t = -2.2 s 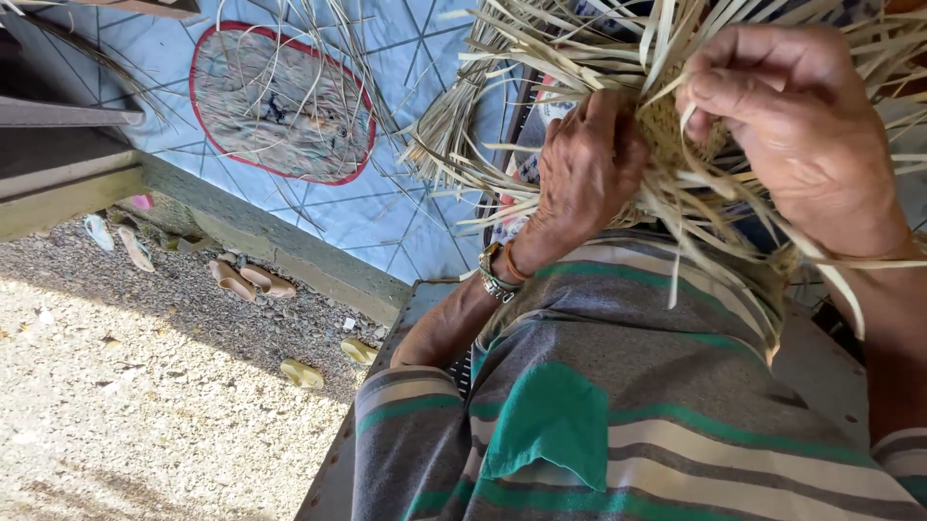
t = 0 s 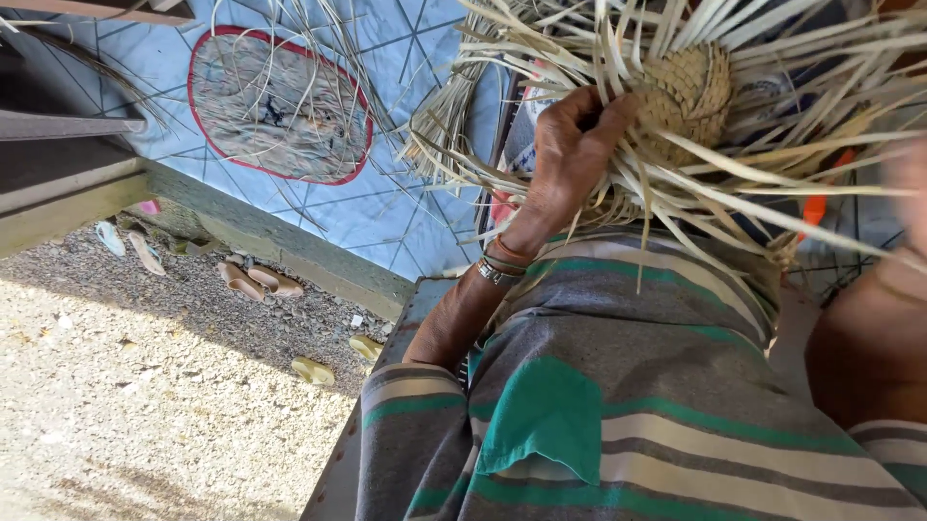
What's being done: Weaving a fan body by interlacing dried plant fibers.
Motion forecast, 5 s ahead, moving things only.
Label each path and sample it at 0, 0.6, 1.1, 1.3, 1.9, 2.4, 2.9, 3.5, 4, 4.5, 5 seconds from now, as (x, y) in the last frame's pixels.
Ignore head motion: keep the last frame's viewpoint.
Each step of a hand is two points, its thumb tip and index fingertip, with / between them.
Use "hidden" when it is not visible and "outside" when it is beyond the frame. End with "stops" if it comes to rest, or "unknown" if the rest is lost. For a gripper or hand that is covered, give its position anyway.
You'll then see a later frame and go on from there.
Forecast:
woven straw fan body with loose fiber ends: (678, 101) (675, 107) (690, 91) (692, 96) (664, 103) (662, 105) (676, 116) (682, 136) (685, 119) (709, 122) (663, 109)
left hand: (634, 104)/(636, 106) (636, 100)/(630, 90) (675, 84)/(656, 97) (656, 85)/(648, 94) (594, 104)/(601, 115) (598, 118)/(610, 120) (608, 143)/(625, 138) (630, 136)/(643, 142) (640, 115)/(639, 134) (677, 134)/(665, 125) (611, 100)/(612, 118)
right hand: (867, 177)/(855, 177) (644, 105)/(659, 78) (622, 215)/(631, 191) (768, 261)/(736, 257) (642, 111)/(636, 98) (636, 137)/(641, 134) (644, 171)/(653, 161) (714, 125)/(690, 130) (665, 172)/(658, 127) (711, 119)/(702, 146) (656, 97)/(651, 97)

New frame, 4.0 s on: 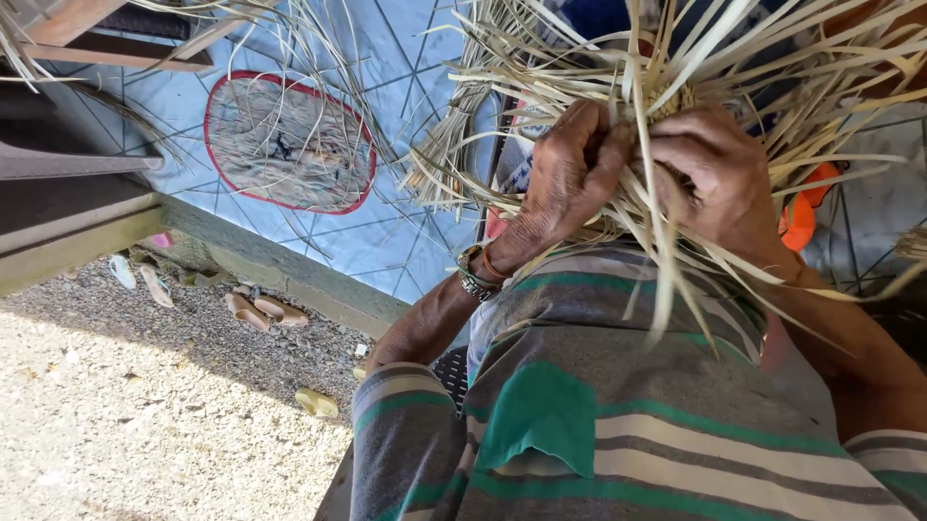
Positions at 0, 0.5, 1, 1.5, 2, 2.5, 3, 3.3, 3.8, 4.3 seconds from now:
woven straw fan body with loose fiber ends: (655, 133) (671, 134) (636, 126) (627, 115) (635, 109) (694, 109) (695, 114) (717, 112) (725, 117) (747, 117)
left hand: (612, 130)/(612, 147) (646, 146)/(635, 138) (587, 119)/(589, 134) (572, 112)/(561, 127) (516, 1)/(528, 12) (650, 98)/(649, 59) (697, 145)/(699, 129) (712, 137)/(717, 124) (722, 146)/(721, 133) (743, 144)/(741, 134)
right hand: (643, 184)/(633, 143) (669, 130)/(665, 154) (630, 116)/(627, 117) (603, 166)/(588, 156) (588, 172)/(588, 166) (619, 200)/(624, 198) (852, 196)/(848, 194) outside outside/(916, 166) (843, 144)/(839, 143)

